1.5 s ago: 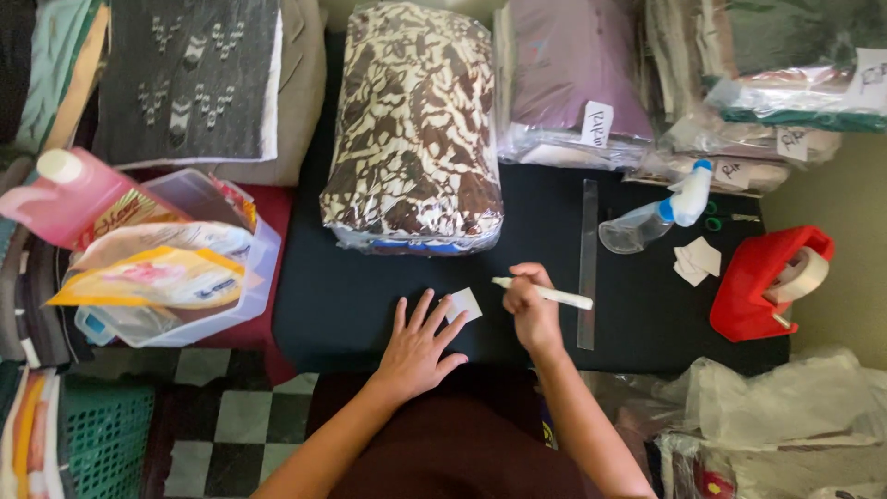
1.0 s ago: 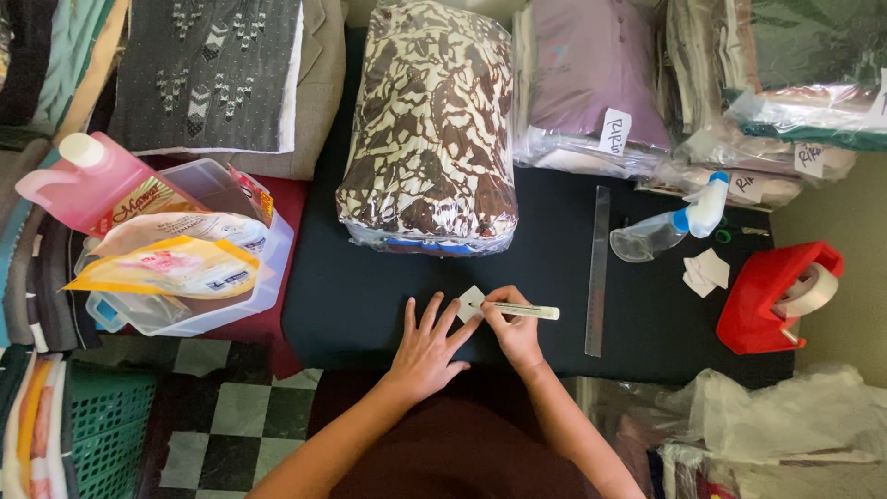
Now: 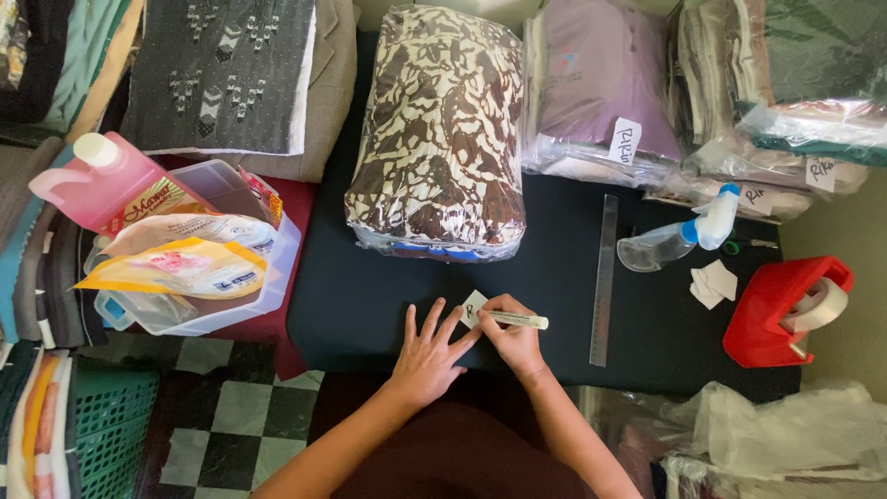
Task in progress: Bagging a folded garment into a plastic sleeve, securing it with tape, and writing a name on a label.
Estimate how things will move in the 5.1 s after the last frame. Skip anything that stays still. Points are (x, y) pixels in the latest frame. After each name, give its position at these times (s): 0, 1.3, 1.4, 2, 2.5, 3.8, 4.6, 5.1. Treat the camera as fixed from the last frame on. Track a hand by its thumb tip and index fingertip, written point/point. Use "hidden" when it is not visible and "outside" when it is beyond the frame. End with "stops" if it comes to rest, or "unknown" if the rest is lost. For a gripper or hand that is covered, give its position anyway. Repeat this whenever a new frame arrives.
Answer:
white marker pen: (513, 319) (535, 319) (530, 318) (534, 317) (530, 313) (599, 218) (565, 360) (556, 349)
black marker cap: (635, 230) (635, 230) (635, 230) (635, 230) (635, 230) hidden (473, 316) (484, 339)
left hand: (464, 373)/(481, 326) (465, 372)/(481, 325) (465, 375)/(481, 327) (464, 374)/(481, 327) (465, 372)/(480, 325) (462, 381)/(478, 325) (475, 334)/(482, 322) (489, 364)/(498, 352)
right hand: (482, 311)/(485, 313) (501, 309)/(502, 312) (500, 308)/(501, 311) (504, 307)/(507, 311) (499, 305)/(501, 307) (605, 216)/(622, 204) (524, 355)/(523, 324) (523, 352)/(509, 348)

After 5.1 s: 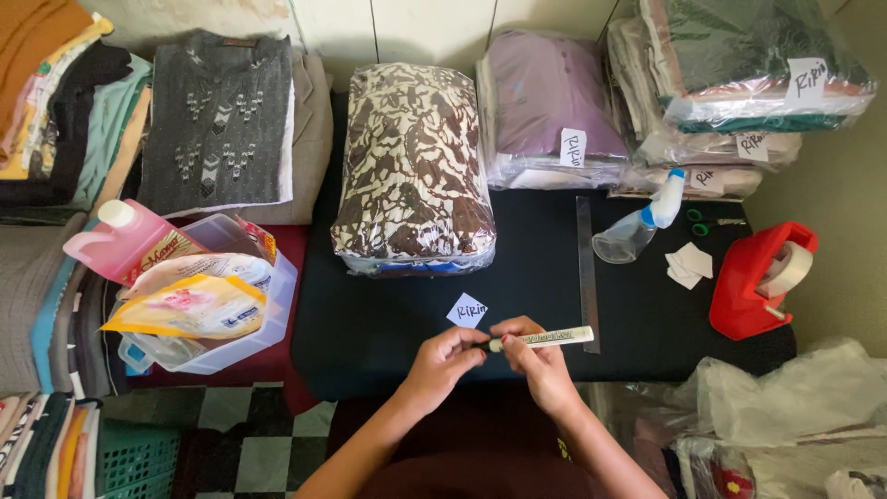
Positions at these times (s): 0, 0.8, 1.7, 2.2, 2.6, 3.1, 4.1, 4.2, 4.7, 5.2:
white marker pen: (543, 338) (646, 295) (673, 298) stops
white paper name label: (468, 312) (471, 311) (425, 256) (424, 255) (423, 253) (426, 254) stops
black marker cap: (482, 345) hidden (665, 340) (665, 340) (665, 340) (665, 340) (665, 340) (665, 340) hidden hidden
strip of clear tape: hidden hidden hidden hidden hidden (791, 309) (775, 323) (774, 328) (485, 226) (421, 234)
left hand: (481, 356)/(488, 344) (468, 323)/(455, 303) (433, 293)/(425, 260) (432, 291)/(418, 257) (428, 291)/(415, 255) (431, 293)/(418, 256) (440, 288)/(424, 250) (438, 288)/(421, 252) (440, 287)/(429, 247) (440, 288)/(441, 252)
right hand: (508, 338)/(496, 338) (618, 303)/(645, 302) (437, 269)/(435, 278) (630, 263)/(630, 263) (809, 303)/(795, 309) (791, 296)/(779, 297) (774, 326)/(772, 330) (777, 323)/(775, 323) (491, 243)/(484, 216) (431, 243)/(425, 227)

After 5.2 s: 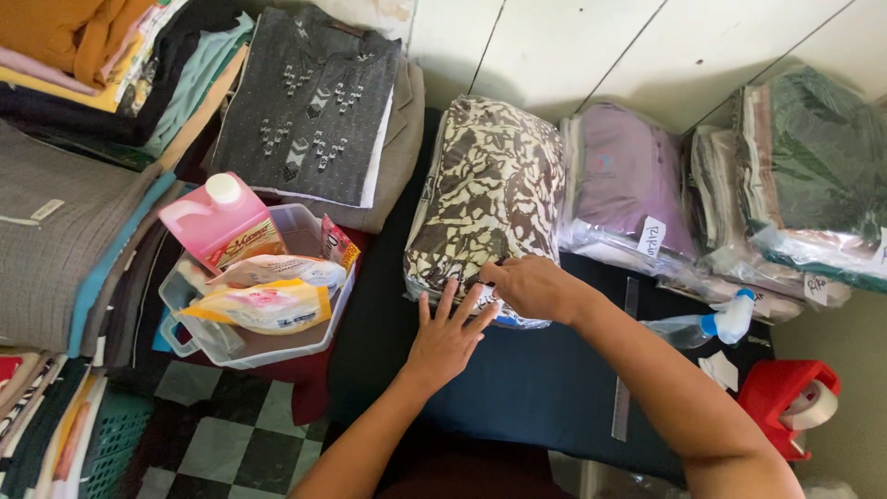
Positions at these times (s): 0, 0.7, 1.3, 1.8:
strip of clear tape: (486, 283) (496, 280) (501, 279) (504, 280)
right hand: (494, 295)/(492, 277) (492, 288)/(503, 256) (505, 281)/(513, 262) (510, 286)/(520, 265)

